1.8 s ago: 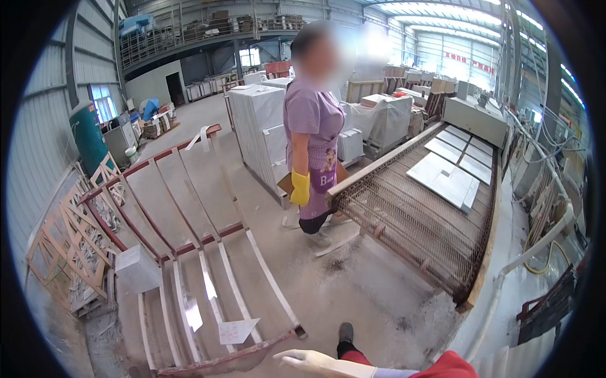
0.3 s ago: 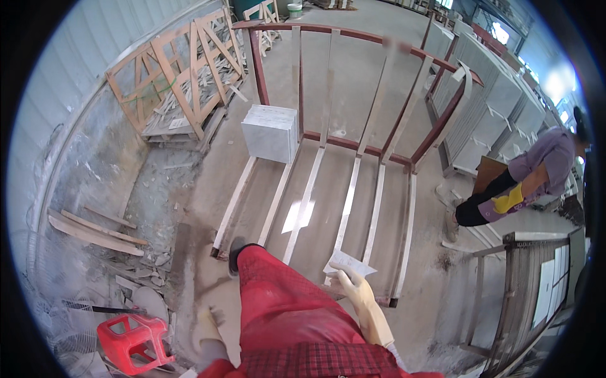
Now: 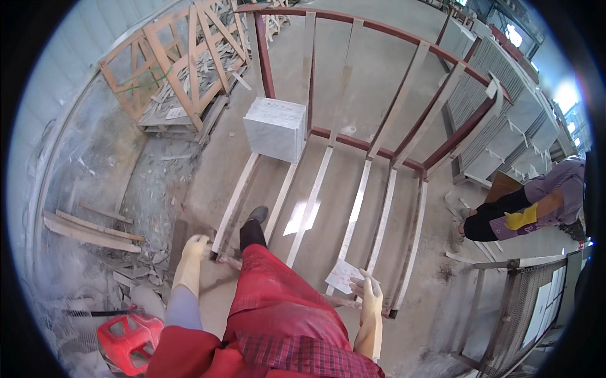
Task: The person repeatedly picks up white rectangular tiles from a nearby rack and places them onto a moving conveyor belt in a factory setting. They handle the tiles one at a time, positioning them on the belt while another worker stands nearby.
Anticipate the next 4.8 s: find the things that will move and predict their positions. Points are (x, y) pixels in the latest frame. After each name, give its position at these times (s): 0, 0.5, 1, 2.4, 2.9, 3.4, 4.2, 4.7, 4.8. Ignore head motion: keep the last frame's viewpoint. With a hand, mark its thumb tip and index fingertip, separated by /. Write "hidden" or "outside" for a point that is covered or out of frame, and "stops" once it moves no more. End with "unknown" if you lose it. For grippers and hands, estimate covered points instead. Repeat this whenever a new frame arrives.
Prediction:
white marble tile: hidden (268, 145) (268, 145) (265, 206) (319, 334) outside (451, 366) (484, 346) (485, 348)
white marble tile: hidden hidden (264, 117) (278, 169) (336, 358) outside (480, 377) (510, 354) (514, 354)
left hand: (205, 237)/(204, 239) (240, 136)/(232, 139) (248, 123)/(239, 132) (269, 181)/(270, 180) (267, 183)/(267, 188) (382, 325)/(379, 322) (448, 340)/(437, 340) (463, 348)/(460, 344) (463, 357)/(461, 353)
right hand: (367, 277)/(361, 271) (296, 189)/(304, 191) (290, 143)/(299, 146) (270, 224)/(271, 223) (291, 356)/(294, 352) outside outside (498, 367)/(498, 360) (501, 366)/(500, 359)

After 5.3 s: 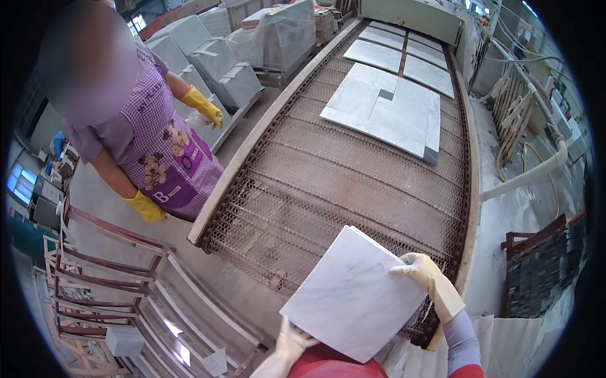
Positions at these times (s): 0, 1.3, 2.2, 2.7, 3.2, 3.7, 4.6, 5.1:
white marble tile: (354, 294) (359, 300) (367, 285) (342, 255) (311, 177) (318, 176) (315, 173) (317, 166)
white marble tile: (358, 291) (371, 289) (341, 291) (341, 291) (341, 291) (341, 291) (352, 274) (345, 278)
left hand: (285, 313)/(305, 313) (293, 314)/(291, 331) (337, 333)/(343, 316) (308, 290)/(315, 276) (279, 197)/(290, 199) (290, 192)/(295, 193) (266, 192)/(275, 194) (291, 204)/(284, 202)
right hand: (393, 274)/(399, 265) (384, 351)/(386, 353) (399, 346)/(397, 341) (386, 312)/(370, 306) (341, 211)/(334, 215) (353, 226)/(367, 211) (340, 238)/(358, 217) (346, 235)/(362, 216)

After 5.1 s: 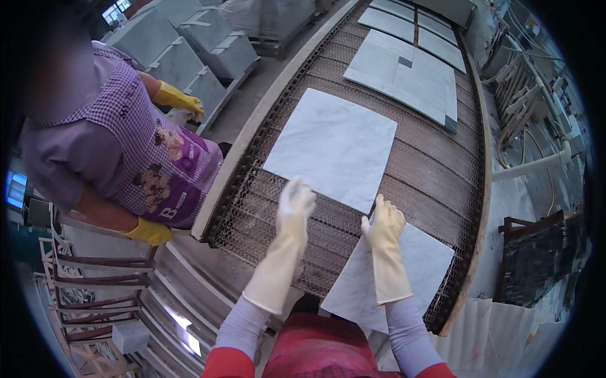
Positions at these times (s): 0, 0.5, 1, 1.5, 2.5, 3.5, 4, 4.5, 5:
white marble tile: (390, 277) (389, 287) (387, 289) (401, 279) (431, 213) (431, 171) (432, 181) stops
left hand: (311, 187)/(300, 183) (335, 306)/(334, 311) (347, 302)/(354, 304) (360, 314)/(365, 315) (383, 245)/(390, 246) (387, 203)/(392, 215) (402, 246)/(409, 263) (333, 310)/(334, 338) (330, 356)/(346, 369)
right hand: (366, 217)/(383, 197) (363, 215)/(378, 194) (431, 284)/(444, 265) (446, 313)/(436, 309) (462, 248)/(451, 251) (476, 214)/(473, 208) (427, 256)/(421, 245) (327, 302)/(316, 293) (326, 350)/(318, 338)

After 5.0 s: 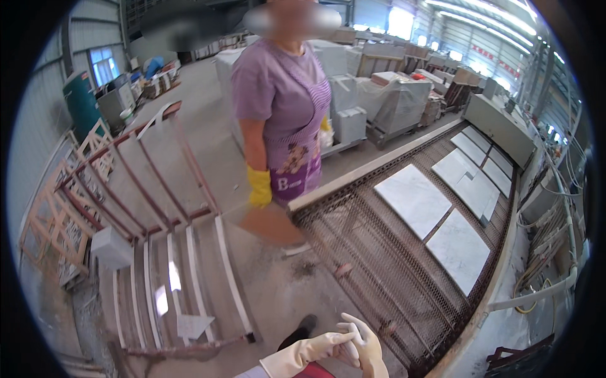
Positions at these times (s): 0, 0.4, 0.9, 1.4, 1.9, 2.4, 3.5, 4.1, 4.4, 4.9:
white marble tile: hidden hidden hidden hidden hidden (106, 254) (107, 249) (108, 260) (108, 274) (111, 340)
white marble tile: hidden hidden hidden hidden hidden hidden (110, 251) (111, 262) (112, 278) (119, 343)
left hand: (353, 331)/(355, 355) (335, 376)/outside outside outside (117, 366)/(124, 368) (87, 304)/(92, 308) (99, 249)/(100, 257) (99, 262)/(101, 263) (99, 272)/(100, 273) (118, 318)/(119, 319)
right hand: (352, 326)/(346, 318) (333, 368)/(328, 362) outside/(206, 370) (149, 377)/(150, 372) (133, 326)/(136, 322) (163, 322)/(166, 322) (115, 246)/(122, 244) (119, 261)/(117, 257) (119, 282)/(119, 280) (118, 359)/(121, 359)

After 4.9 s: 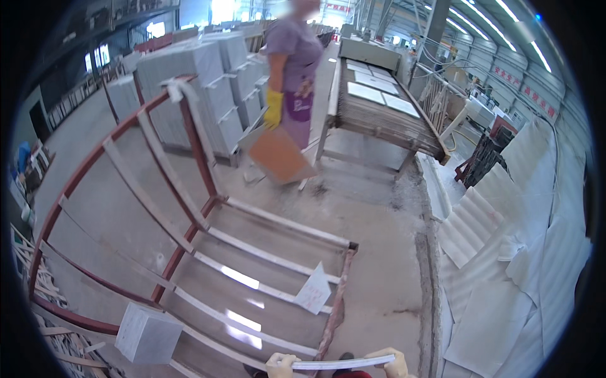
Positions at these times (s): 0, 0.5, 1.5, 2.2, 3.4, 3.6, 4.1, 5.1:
white marble tile: (341, 365) (451, 330) (462, 191) (428, 142) (406, 148) (406, 146) stops
white marble tile: (341, 362) (427, 334) (447, 214) (419, 159) hidden hidden hidden (406, 173)
left hand: (293, 356)/(294, 356) (424, 305)/(418, 309) (435, 173)/(433, 177) (411, 117)/(409, 124) (389, 151)/(390, 161) (388, 152)/(390, 160) (386, 153)/(392, 163) (392, 146)/(399, 153)
right hand: (372, 363)/(370, 358) (452, 326)/(453, 321) (476, 200)/(477, 198) (445, 144)/(441, 147) (421, 139)/(420, 137) (429, 139)/(427, 138) (432, 156)/(433, 165) (434, 152)/(433, 159)

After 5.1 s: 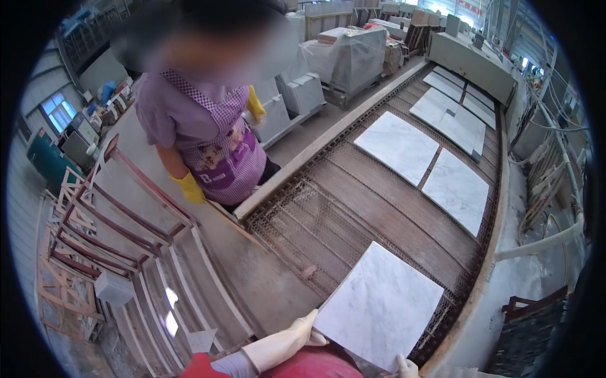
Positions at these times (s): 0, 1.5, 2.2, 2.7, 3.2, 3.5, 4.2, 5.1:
white marble tile: (381, 305) (352, 194) (355, 198) (356, 201) (362, 199) stops
white marble tile: (377, 319) (377, 319) (379, 311) (394, 301) (395, 297) (397, 292) (416, 269) (420, 263)
left hand: (319, 307)/(327, 322) (311, 206)/(307, 199) (303, 202)/(311, 205) (303, 203)/(308, 212) (307, 213)/(305, 212) (349, 298)/(367, 285) (376, 271)/(392, 265) (376, 270)/(392, 262)
right hand: (399, 355)/(392, 359) (360, 251)/(358, 247) (322, 309)/(320, 291) (336, 295)/(340, 286) (360, 314)/(363, 298) (391, 338)/(399, 319) (419, 309)/(424, 294) (419, 312)/(437, 296)

